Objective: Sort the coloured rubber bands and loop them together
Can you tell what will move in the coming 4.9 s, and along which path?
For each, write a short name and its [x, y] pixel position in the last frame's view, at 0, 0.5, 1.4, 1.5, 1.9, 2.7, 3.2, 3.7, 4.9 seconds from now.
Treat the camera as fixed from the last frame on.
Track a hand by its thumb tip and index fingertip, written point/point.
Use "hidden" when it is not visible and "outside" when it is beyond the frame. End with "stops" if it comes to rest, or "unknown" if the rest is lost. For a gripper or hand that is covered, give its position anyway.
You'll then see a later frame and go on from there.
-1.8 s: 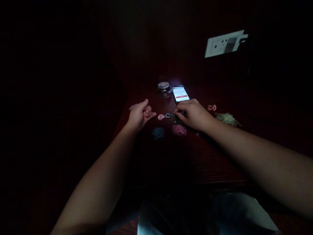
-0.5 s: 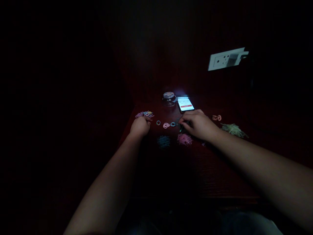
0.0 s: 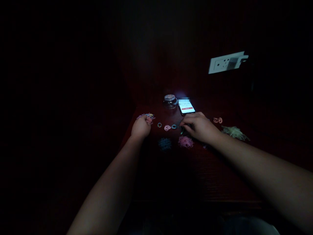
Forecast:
left hand: [150, 122]/[151, 122] [151, 121]/[152, 121] [158, 123]/[159, 120] [160, 123]/[160, 120] [165, 123]/[166, 120] [182, 136]/[183, 129] [183, 134]/[182, 127] [177, 126]/[177, 127] [179, 127]/[178, 128]
right hand: [185, 126]/[181, 128] [184, 126]/[182, 128] [182, 125]/[180, 127] [182, 125]/[181, 127] [184, 124]/[182, 126] [188, 120]/[187, 122] [187, 119]/[187, 122] [182, 123]/[182, 124] [183, 125]/[182, 126]

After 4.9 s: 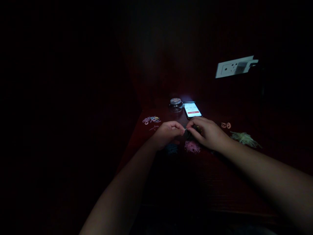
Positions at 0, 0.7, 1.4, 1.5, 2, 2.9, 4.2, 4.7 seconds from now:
left hand: [185, 132]/[184, 132] [166, 125]/[167, 124] [154, 128]/[156, 128] [154, 127]/[155, 126] [153, 126]/[154, 125] [153, 122]/[153, 121] [184, 133]/[184, 125] [184, 132]/[185, 126]
right hand: [189, 129]/[188, 130] [190, 128]/[189, 129] [190, 128]/[190, 130] [192, 128]/[191, 130] [238, 128]/[238, 130] [238, 122]/[237, 124] [190, 131]/[189, 132] [191, 132]/[189, 133]

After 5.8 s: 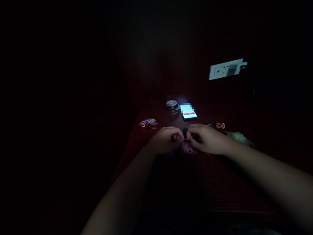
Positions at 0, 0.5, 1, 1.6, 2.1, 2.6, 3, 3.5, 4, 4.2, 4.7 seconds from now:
left hand: [181, 142]/[183, 141] [162, 127]/[162, 129] [163, 124]/[164, 123] [175, 121]/[177, 122] [156, 127]/[155, 122] [147, 133]/[149, 130] [168, 130]/[165, 124] [183, 136]/[179, 130] stops
right hand: [191, 140]/[191, 141] [192, 143]/[192, 144] [191, 133]/[190, 134] [192, 133]/[190, 128] [190, 131]/[189, 130] [190, 132]/[189, 131] [189, 132]/[187, 131] [185, 136]/[182, 135] [187, 135]/[185, 136] stops

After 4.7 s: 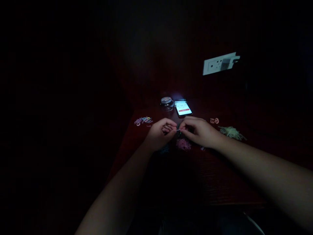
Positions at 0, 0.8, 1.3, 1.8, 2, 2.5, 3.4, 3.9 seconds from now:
purple thin rubber band: [178, 131] [183, 127] [204, 136] hidden hidden hidden hidden hidden
pink thin rubber band: hidden hidden hidden [149, 127] [151, 128] [161, 123] [182, 133] [183, 139]
left hand: [177, 131]/[176, 126] [165, 128]/[168, 123] [151, 127]/[153, 125] [147, 129]/[148, 124] [148, 129]/[149, 125] [159, 124]/[158, 124] [181, 133]/[175, 133] [181, 140]/[179, 138]
right hand: [182, 131]/[180, 132] [188, 125]/[186, 127] [208, 137]/[206, 138] [202, 124]/[203, 127] [201, 123]/[201, 125] [196, 125]/[195, 127] [186, 133]/[185, 134] [188, 139]/[185, 140]

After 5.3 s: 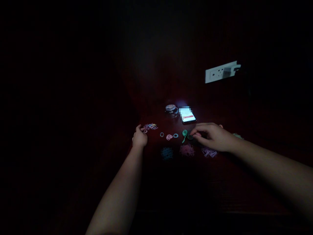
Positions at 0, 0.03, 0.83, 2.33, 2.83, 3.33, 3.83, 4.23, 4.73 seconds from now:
small blue elastic ring: hidden hidden hidden hidden hidden hidden [172, 129] [176, 134] [176, 135]
left hand: [144, 132]/[141, 125] [144, 132]/[140, 124] [152, 127]/[148, 124] [150, 133]/[150, 131] [157, 128]/[157, 126] [154, 125]/[155, 124] [171, 131]/[172, 127] [176, 136]/[177, 136] [175, 137]/[176, 135]

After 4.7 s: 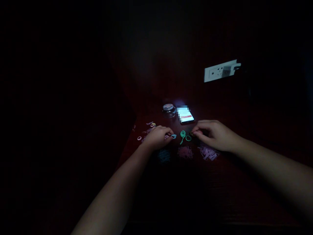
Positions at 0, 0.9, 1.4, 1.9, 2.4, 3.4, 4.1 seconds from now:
small yellow elastic ring: [154, 124] hidden hidden [187, 134] [193, 127] [193, 133] [193, 133]
left hand: [173, 138]/[174, 135] [158, 129]/[157, 126] [163, 126]/[165, 126] [185, 136]/[183, 135] [179, 134]/[180, 133] [151, 128]/[155, 127] [150, 130]/[151, 127]
right hand: [195, 134]/[193, 135] [195, 134]/[194, 136] [201, 122]/[199, 125] [190, 136]/[188, 137] [196, 129]/[197, 131] [197, 127]/[197, 129] [199, 126]/[197, 128]

